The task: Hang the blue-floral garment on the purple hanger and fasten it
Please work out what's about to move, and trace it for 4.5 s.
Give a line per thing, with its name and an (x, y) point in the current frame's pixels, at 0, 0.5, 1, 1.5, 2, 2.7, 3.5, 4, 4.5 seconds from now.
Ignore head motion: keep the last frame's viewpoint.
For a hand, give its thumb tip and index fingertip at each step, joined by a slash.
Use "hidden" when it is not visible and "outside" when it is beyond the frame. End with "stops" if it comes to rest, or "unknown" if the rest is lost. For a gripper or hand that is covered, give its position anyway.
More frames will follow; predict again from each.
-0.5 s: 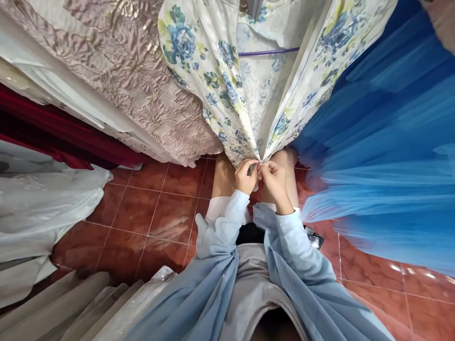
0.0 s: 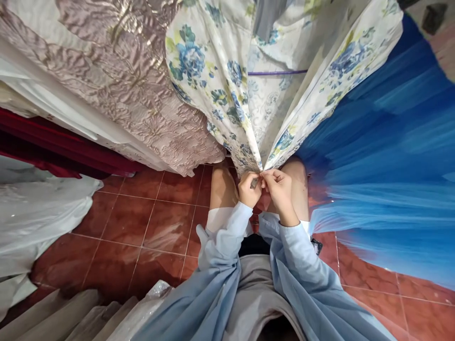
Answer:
white blue-floral garment: (264, 93) (254, 86) (275, 91) (278, 92) (278, 91) (260, 96) (282, 144) (308, 136) (339, 146)
left hand: (260, 178)/(260, 180) (262, 180)/(260, 183) (276, 46)/outside outside/(296, 16) outside/(301, 9) (158, 37)/(160, 27) (265, 84)/(263, 95) (314, 124)/(314, 88) (288, 139)/(265, 141)
right hand: (262, 173)/(262, 180) outside (293, 30)/(294, 54) (296, 0)/(298, 35) outside/(286, 36) (252, 102)/(253, 114) (264, 85)/(271, 87) (338, 91)/(318, 110) outside/(432, 76)

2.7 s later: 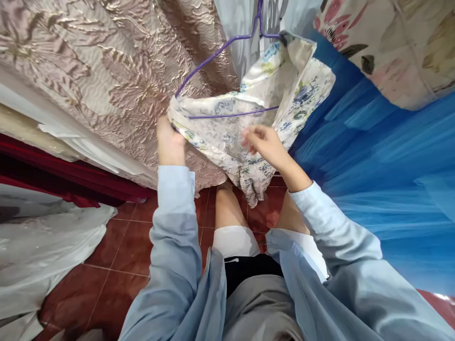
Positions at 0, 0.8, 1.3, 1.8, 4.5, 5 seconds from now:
white blue-floral garment: (249, 128) (271, 165) (284, 160) (312, 165) (295, 124) (267, 135)
left hand: (169, 99)/(171, 93) (249, 122)/(250, 128) (285, 152)/(284, 123) (275, 160)/(257, 163) unknown
right hand: (241, 135)/(244, 143) (247, 124)/(254, 123) (294, 130)/(287, 141) (377, 106)/(356, 115) (305, 66)/(254, 94) (272, 185)/(236, 142)

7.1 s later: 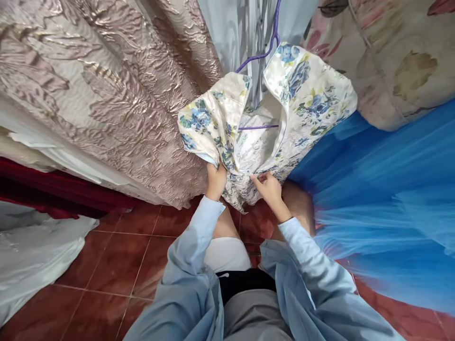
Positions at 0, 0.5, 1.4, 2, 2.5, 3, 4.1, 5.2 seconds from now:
white blue-floral garment: (259, 137) (255, 137) (264, 130) (263, 132) (263, 143) (260, 151) (266, 149) (260, 143)
left hand: (228, 156)/(222, 150) (218, 157)/(212, 151) (257, 205)/(260, 205) (256, 212)/(258, 211) (261, 216)/(262, 218) unknown
right hand: (253, 177)/(259, 180) (250, 178)/(251, 182) (261, 204)/(265, 211) (259, 210)/(261, 216) (263, 197)/(268, 207) (259, 77)/(265, 94) (268, 83)/(279, 105) (259, 162)/(263, 168)

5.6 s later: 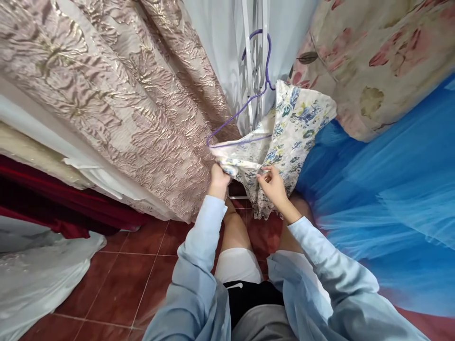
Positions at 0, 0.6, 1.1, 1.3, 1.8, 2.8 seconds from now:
white blue-floral garment: (274, 152) (286, 147) (294, 179) (292, 194) (278, 194) (258, 164)
left hand: (225, 155)/(228, 152) (268, 145)/(265, 139) (250, 139)/(246, 134) (264, 158)/(258, 143) (233, 188)/(230, 191) (225, 114)/(226, 119)
right hand: (258, 176)/(261, 171) (267, 165)/(258, 150) (282, 170)/(287, 178) (293, 205)/(280, 200) (312, 147)/(303, 134) (287, 153)/(275, 137)

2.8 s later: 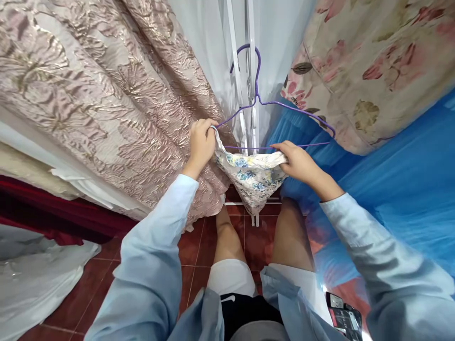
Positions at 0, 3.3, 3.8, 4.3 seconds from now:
white blue-floral garment: (251, 175) (209, 201) (234, 187) (242, 178)
purple hanger: (259, 116) hidden hidden (228, 124)
right hand: (281, 164)/(269, 148) (272, 150)/(288, 117) (314, 149)/(318, 130) (263, 198)/(272, 190)

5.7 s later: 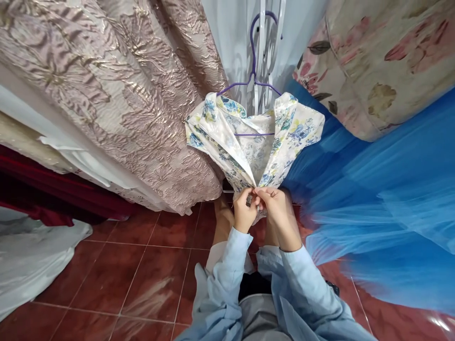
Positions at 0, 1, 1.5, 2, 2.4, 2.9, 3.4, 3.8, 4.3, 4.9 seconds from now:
white blue-floral garment: (255, 152) (253, 150) (249, 147) (258, 155) (270, 184) (285, 181) (268, 167) (258, 146) (262, 152) (262, 151)
purple hanger: (253, 97) (253, 97) (253, 97) (253, 97) (253, 97) (253, 97) (253, 97) (253, 97) (253, 97) (258, 89)
left hand: (255, 196)/(258, 194) (258, 105)/(254, 110) (181, 83)/(185, 96) unknown
right hand: (255, 188)/(257, 200) (253, 106)/(251, 121) (246, 179)/(247, 185) (244, 178)/(249, 169) (247, 187)/(249, 176) (310, 152)/(320, 158) (293, 111)/(293, 110) (289, 118)/(289, 115) (293, 113)/(285, 122) (332, 124)/(309, 126)

